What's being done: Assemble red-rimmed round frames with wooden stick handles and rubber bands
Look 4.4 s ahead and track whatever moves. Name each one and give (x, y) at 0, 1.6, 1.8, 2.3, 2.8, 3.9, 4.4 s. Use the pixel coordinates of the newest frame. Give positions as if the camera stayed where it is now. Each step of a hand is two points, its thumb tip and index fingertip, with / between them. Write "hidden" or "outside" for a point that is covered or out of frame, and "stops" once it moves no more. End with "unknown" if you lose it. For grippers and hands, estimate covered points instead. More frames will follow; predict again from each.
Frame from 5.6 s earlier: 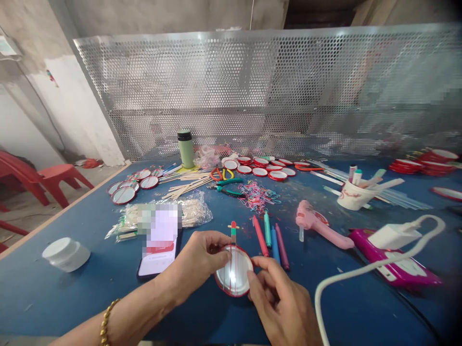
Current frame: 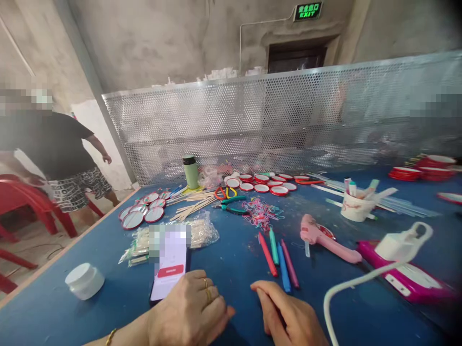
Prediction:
red-rimmed round frame: hidden hidden (271, 224) (261, 293) (282, 311) (250, 248) (248, 265)
left hand: (230, 306)/(216, 322) (255, 186)/(256, 184) (261, 232)/(258, 234) (244, 226)/(243, 231) (253, 223)/(252, 227) (251, 242)/(246, 244) (254, 260)/(247, 267)
right hand: (263, 295)/(251, 289) (261, 313)/(262, 330) (286, 276)/(266, 275) (254, 280)/(250, 283) (270, 290)/(259, 292) (250, 236)/(251, 239) (249, 253)/(238, 257)

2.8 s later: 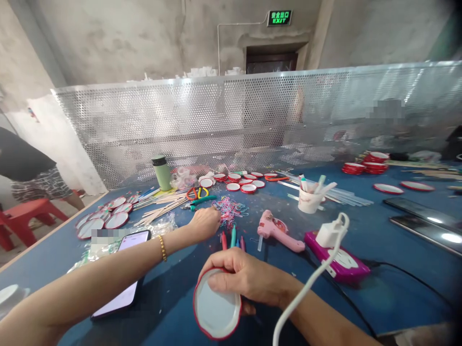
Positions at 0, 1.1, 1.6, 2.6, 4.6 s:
red-rimmed round frame: (217, 304) (198, 246) (193, 263) (194, 258) (199, 282)
thin rubber band: hidden hidden hidden (194, 256) (204, 263)
left hand: (217, 220)/(217, 224) (193, 240)/(192, 242) (197, 257)/(195, 265) (190, 262)/(190, 267) (197, 272)/(202, 275)
right hand: (207, 286)/(200, 289) (202, 234)/(204, 236) (197, 251)/(184, 256) (201, 259)/(200, 265) (202, 293)/(198, 243)

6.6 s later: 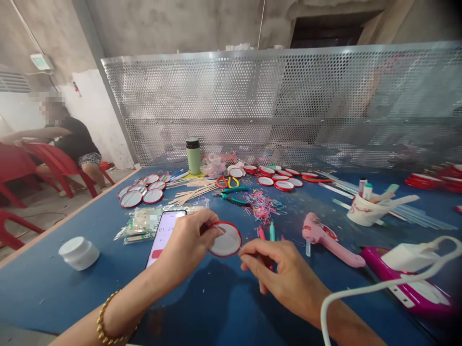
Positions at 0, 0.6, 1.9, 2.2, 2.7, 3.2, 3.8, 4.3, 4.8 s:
red-rimmed round frame: (224, 239) (230, 229) (240, 250) (245, 241) (244, 244) (241, 250) (242, 248) (245, 245) (240, 252)
left hand: (221, 228)/(217, 233) (230, 230)/(230, 234) (236, 242)/(247, 233) (260, 268)/(256, 241) (258, 268)/(250, 265) (252, 273)/(243, 274) (254, 269)/(248, 267) (253, 254)/(247, 253) (237, 231)/(236, 242)
right hand: (241, 257)/(239, 265) (239, 249)/(238, 246) (242, 246)/(239, 247) (248, 237)/(247, 244) (247, 241)/(247, 250) (246, 246)/(250, 257) (245, 244)/(248, 255) (247, 241)/(247, 252) (242, 246)/(240, 254)

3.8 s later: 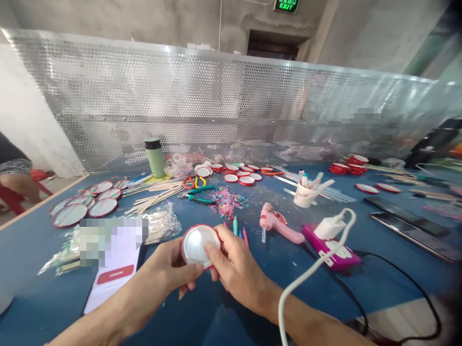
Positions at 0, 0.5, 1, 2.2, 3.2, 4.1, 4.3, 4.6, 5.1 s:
red-rimmed round frame: (201, 247) (204, 243) (199, 252) (202, 246) (205, 265) (206, 269) (205, 260) (204, 249) (202, 250)
thin rubber band: hidden (198, 243) (193, 252) (196, 248) (200, 265) (201, 269) (200, 262) (197, 253) (195, 255)
thin rubber band: hidden hidden hidden hidden hidden hidden (220, 204) (198, 226) (193, 231)
left hand: (211, 266)/(207, 265) (208, 252)/(206, 251) (195, 231)/(196, 242) (193, 230)/(193, 233) (198, 260)/(194, 270) (198, 262)/(193, 274) (197, 252)/(190, 266) (199, 238)/(198, 232) (199, 238)/(197, 247)
right hand: (204, 243)/(207, 253) (205, 239)/(208, 250) (200, 245)/(200, 253) (202, 240)/(202, 247) (229, 206)/(228, 210) (238, 203)/(237, 208) (221, 203)/(223, 208) (197, 223)/(202, 227) (193, 228)/(194, 231)

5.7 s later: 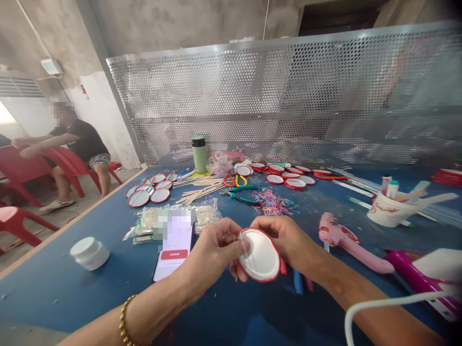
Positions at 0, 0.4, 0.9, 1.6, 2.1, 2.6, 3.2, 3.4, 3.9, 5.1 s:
red-rimmed round frame: (258, 255) (265, 262) (269, 285) (243, 246) (234, 236) (232, 226) (223, 214) (225, 217) (228, 220) (238, 241)
thin rubber band: (251, 259) (256, 265) (260, 285) (237, 248) (231, 237) (226, 228) (219, 216) (221, 218) (223, 223) (235, 242)
thin rubber band: (243, 240) (248, 246) (256, 244) (240, 234) (234, 230) (229, 227) (223, 214) (225, 217) (228, 220) (240, 241)
left hand: (258, 240)/(246, 241) (263, 245)/(253, 250) (267, 264)/(255, 256) (240, 233)/(234, 236) (226, 228)/(232, 228) (225, 218)/(226, 215) (216, 209)/(215, 204) (217, 211)/(217, 207) (221, 214)/(221, 212) (241, 234)/(240, 243)
right hand: (245, 243)/(251, 245) (248, 237)/(254, 242) (272, 210)/(281, 227) (257, 238)/(241, 239) (243, 253)/(226, 228) (243, 246)/(231, 236) (233, 239)/(238, 227) (235, 237)/(237, 225) (234, 236)/(231, 224) (241, 227)/(238, 230)

